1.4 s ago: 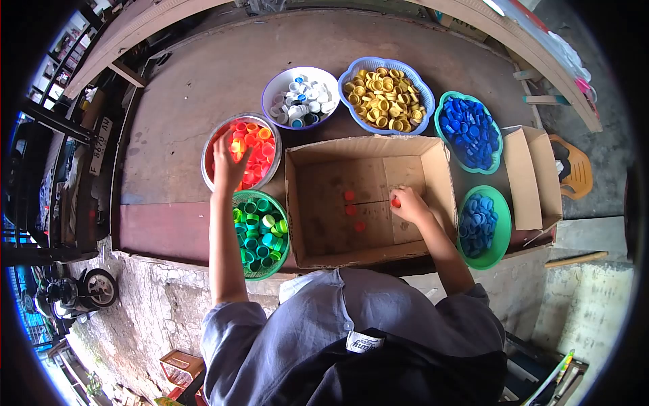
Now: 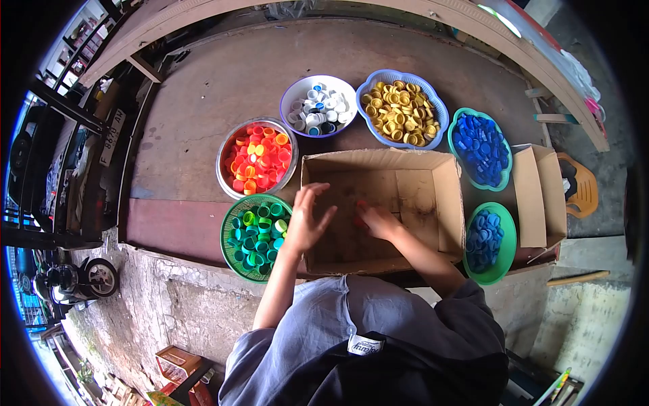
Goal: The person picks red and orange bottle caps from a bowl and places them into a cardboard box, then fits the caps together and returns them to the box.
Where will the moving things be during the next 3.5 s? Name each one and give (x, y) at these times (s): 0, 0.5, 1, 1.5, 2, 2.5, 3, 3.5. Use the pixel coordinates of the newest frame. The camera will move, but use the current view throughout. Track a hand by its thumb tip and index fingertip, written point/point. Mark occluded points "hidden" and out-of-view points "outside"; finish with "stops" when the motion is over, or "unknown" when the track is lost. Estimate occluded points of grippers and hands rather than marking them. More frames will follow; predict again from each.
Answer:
red bottle cap: (362, 205) (362, 205) (362, 205) (362, 205) (361, 195) (333, 218) hidden hidden
red bottle cap: (359, 220) (341, 203) (300, 178) hidden hidden hidden hidden hidden
left hand: (333, 209)/(326, 186) (328, 202)/(336, 194) (291, 167)/(299, 160) (268, 150)/(261, 142) (315, 183)/(305, 166) (328, 217)/(334, 210) (256, 144)/(241, 129) (304, 215)/(287, 198)
right hand: (365, 224)/(359, 211) (338, 211)/(343, 195) (300, 185)/(303, 167) (375, 161)/(377, 152) (361, 200)/(360, 187) (332, 224)/(332, 207) (405, 196)/(405, 191) (465, 222)/(476, 213)

